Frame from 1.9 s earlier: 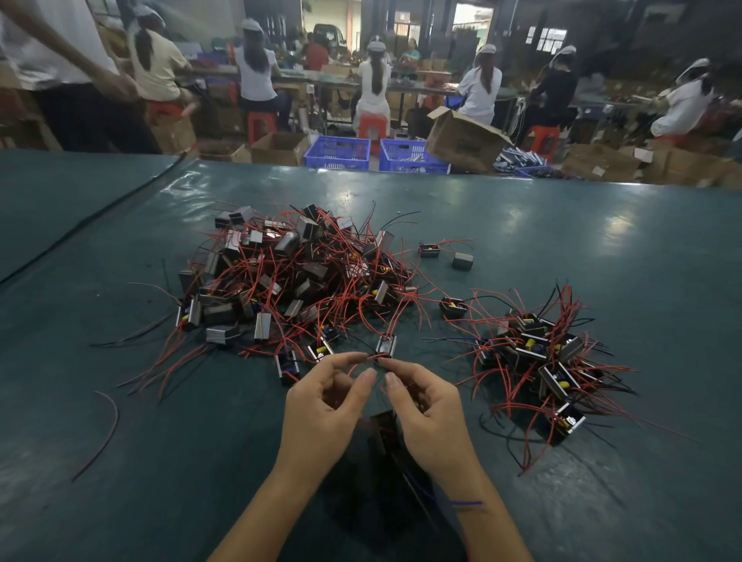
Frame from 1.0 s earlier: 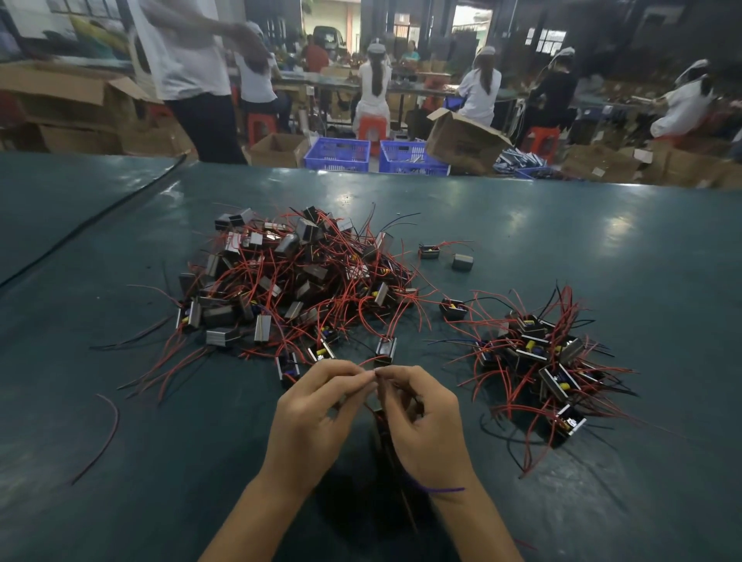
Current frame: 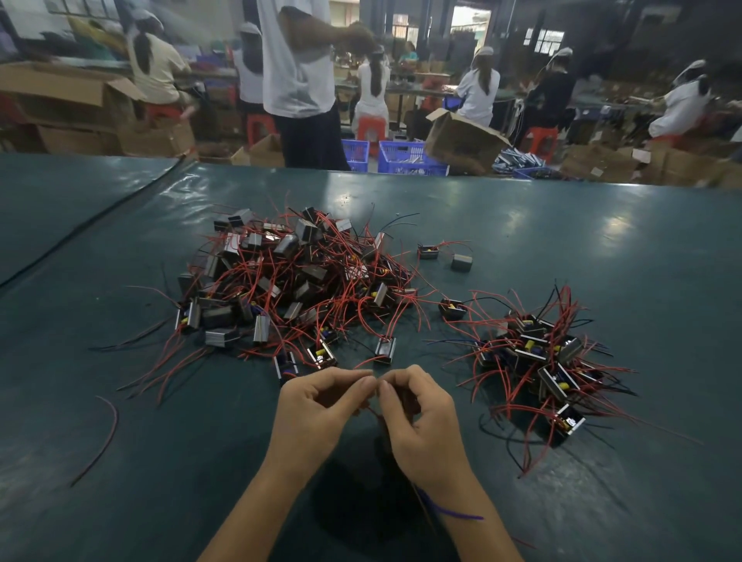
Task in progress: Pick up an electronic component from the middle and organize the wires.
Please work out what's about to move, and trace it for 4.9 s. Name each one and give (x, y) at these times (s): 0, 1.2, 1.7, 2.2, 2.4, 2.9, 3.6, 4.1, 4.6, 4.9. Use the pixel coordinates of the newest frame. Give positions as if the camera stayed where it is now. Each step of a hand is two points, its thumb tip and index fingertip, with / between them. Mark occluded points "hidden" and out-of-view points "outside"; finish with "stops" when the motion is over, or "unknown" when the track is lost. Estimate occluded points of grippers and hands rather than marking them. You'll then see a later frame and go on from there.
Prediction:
joined pair of black wired components: (388, 452) hidden hidden (415, 437) (416, 437) (398, 439) (395, 448) (387, 451) (382, 445) (381, 445)
left hand: (374, 384)/(376, 374) (367, 391)/(364, 381) (364, 380)/(359, 401) (377, 393)/(378, 398) (385, 403)/(383, 398) (353, 368)/(363, 378) (360, 378)/(357, 370) (349, 369)/(351, 357) (364, 387)/(365, 372) (361, 380)/(358, 365)
right hand: (378, 382)/(373, 389) (369, 391)/(369, 399) (373, 388)/(374, 390) (428, 363)/(425, 352) (437, 365)/(432, 352) (414, 384)/(408, 396) (394, 400)/(385, 391) (386, 400)/(384, 417) (392, 397)/(395, 371) (384, 387)/(389, 358)

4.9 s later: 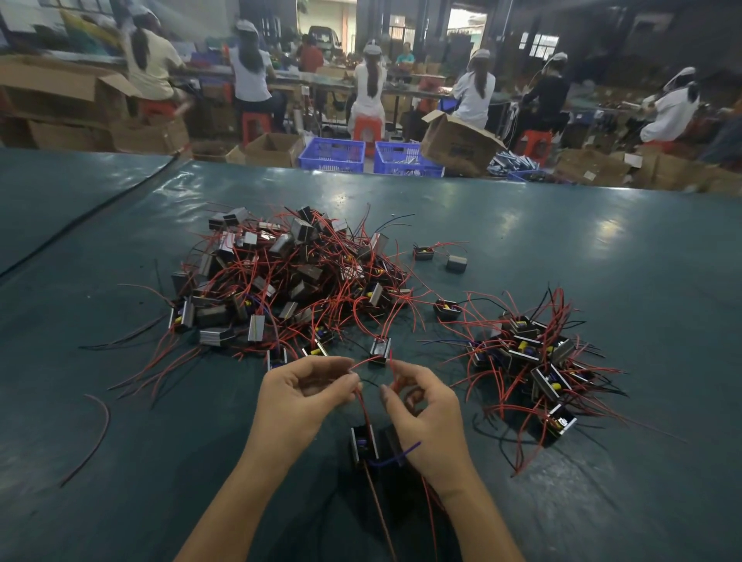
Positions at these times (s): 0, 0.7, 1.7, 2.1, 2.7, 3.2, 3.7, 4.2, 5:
joined pair of black wired components: (377, 446) (364, 448) (383, 442) (381, 441) (392, 441) (393, 439) (386, 442) (383, 444) (384, 449)
left hand: (358, 381)/(355, 366) (367, 393)/(359, 378) (371, 399)/(361, 395) (366, 393)/(367, 386) (369, 407)/(375, 395) (382, 406)/(383, 400) (370, 397)/(373, 387) (367, 398)/(369, 383) (355, 380)/(375, 374)
right hand: (380, 388)/(386, 359) (365, 386)/(353, 384) (380, 394)/(366, 397) (374, 388)/(367, 404) (381, 387)/(374, 393) (387, 397)/(384, 410) (378, 388)/(370, 401) (373, 390)/(363, 385) (366, 396)/(365, 398)

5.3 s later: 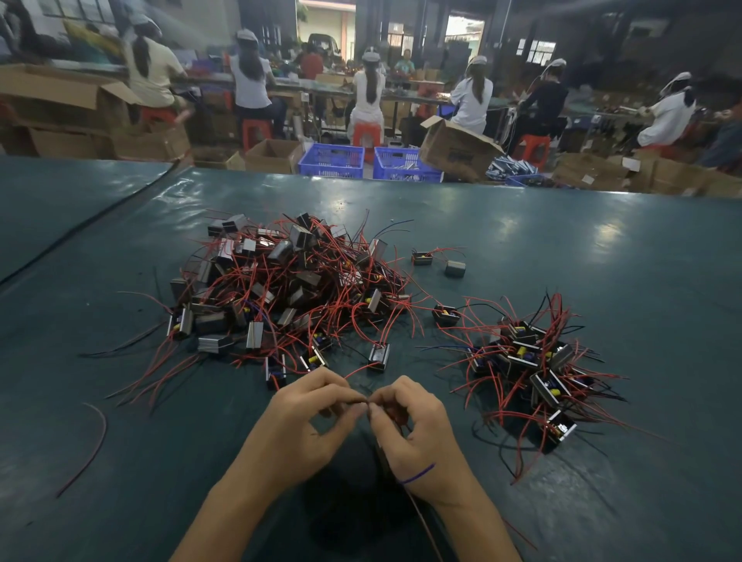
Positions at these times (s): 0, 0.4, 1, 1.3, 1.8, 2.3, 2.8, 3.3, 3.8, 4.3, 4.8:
joined pair of black wired components: (383, 457) (382, 456) (380, 454) (383, 450) (383, 454) (380, 451) (380, 455) (385, 453) (484, 384) (462, 409) (462, 409)
grey component with purple wire: (275, 371) (275, 371) (275, 371) (275, 371) (275, 371) (275, 371) (275, 371) (275, 371) (274, 381) (273, 390) (257, 381)
black component with yellow part: (313, 362) (313, 362) (313, 362) (313, 362) (313, 362) (313, 362) (313, 362) (313, 362) (313, 362) (307, 362) (311, 381)
left hand: (364, 406)/(365, 401) (365, 389)/(359, 410) (359, 400)/(357, 419) (374, 394)/(376, 413) (366, 396)/(358, 403) (364, 379)/(369, 410) (363, 396)/(356, 409) (361, 380)/(375, 401) (321, 377)/(313, 349) (282, 385)/(278, 365) (289, 376)/(292, 351)
right hand: (367, 403)/(368, 412) (363, 409)/(364, 417) (366, 400)/(367, 410) (377, 397)/(375, 403) (371, 397)/(372, 408) (371, 395)/(367, 400) (368, 398)/(369, 407) (375, 393)/(373, 390) (502, 351)/(510, 339) (434, 367)/(432, 343) (378, 400)/(380, 367)

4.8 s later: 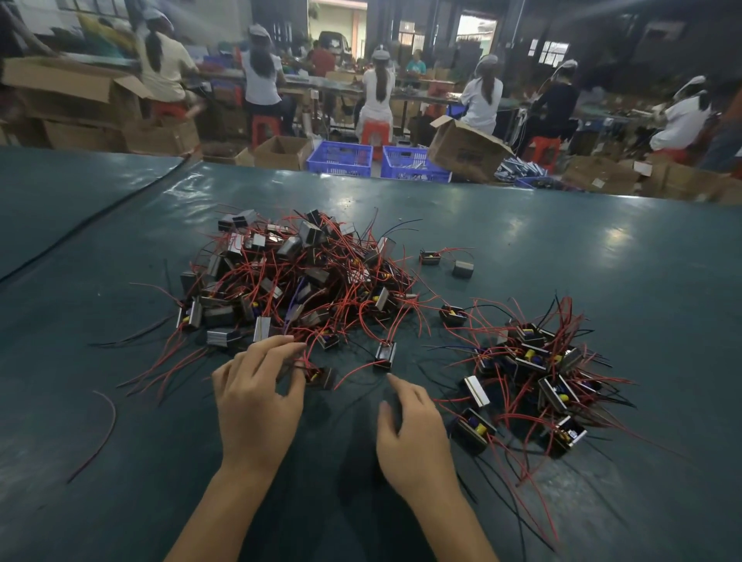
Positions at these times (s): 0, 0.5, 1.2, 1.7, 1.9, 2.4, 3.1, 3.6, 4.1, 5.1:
joined pair of black wired components: (475, 411) (475, 411) (475, 411) (463, 415) (458, 417) (446, 420) (398, 444) (390, 443) (382, 439) (490, 410)
grey component with purple wire: (264, 375) (248, 365) (253, 365) (268, 377) (266, 377) (268, 378) (270, 381) stops
black component with yellow part: (319, 377) (293, 376) (290, 401) (307, 420) stops
left hand: (296, 371)/(300, 346) (262, 363)/(253, 330) (274, 355)/(233, 310) (282, 371)/(281, 342) (281, 372)/(282, 342) (313, 363)/(314, 349) (372, 377)/(379, 386) (379, 386)/(378, 366) (370, 382)/(374, 371) (290, 368)/(275, 355)
right hand: (384, 398)/(387, 365) (414, 374)/(410, 361) (305, 386)/(307, 386) (457, 387)/(467, 364) (465, 380)/(466, 367) (460, 362)/(459, 358) (397, 386)/(396, 384) (377, 403)/(374, 394) (378, 398)/(372, 386) (502, 360)/(524, 338)

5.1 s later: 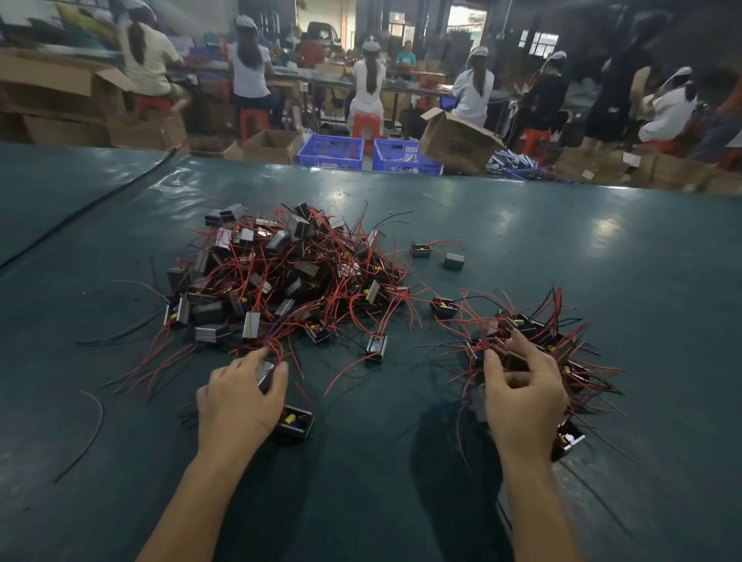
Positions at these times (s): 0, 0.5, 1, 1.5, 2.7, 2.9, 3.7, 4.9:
grey component with purple wire: (265, 374) (288, 381) (283, 384) (309, 395) (323, 403) (313, 404) (327, 416) (343, 455)
black component with yellow part: (293, 423) (290, 425) (319, 417) (374, 414) (386, 402) (392, 412) (437, 409) (409, 436)
left hand: (281, 363)/(265, 351) (281, 351)/(288, 378) (251, 341)/(271, 359) (331, 409)/(321, 361) (323, 372)/(322, 365) (348, 391)/(343, 382) (329, 380)/(334, 392) (352, 387)/(345, 385)
right hand: (492, 351)/(512, 329) (308, 423)/(303, 402) (305, 417)/(306, 411) (385, 375)/(375, 391) (411, 363)/(403, 368) (416, 360)/(409, 363) (462, 349)/(446, 341) (399, 366)/(393, 374)

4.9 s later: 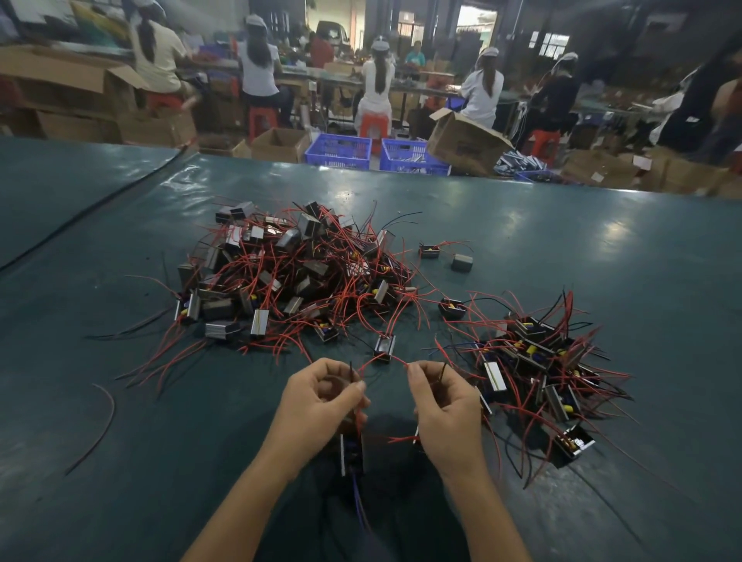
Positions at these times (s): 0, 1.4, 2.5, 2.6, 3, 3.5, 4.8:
black component with yellow part: (420, 437) hidden (382, 455) (381, 459) (382, 467) (386, 464) hidden
left hand: (360, 386)/(353, 384) (371, 378)/(370, 375) (356, 381)/(358, 360) (353, 394)/(371, 355) (366, 391)/(383, 368) (370, 389)/(363, 380) (351, 375)/(353, 396)
right hand: (408, 367)/(402, 375) (377, 376)/(368, 384) (394, 370)/(387, 380) (390, 370)/(383, 381) (375, 378)/(369, 382) (374, 382)/(368, 388) (358, 390)/(352, 395)

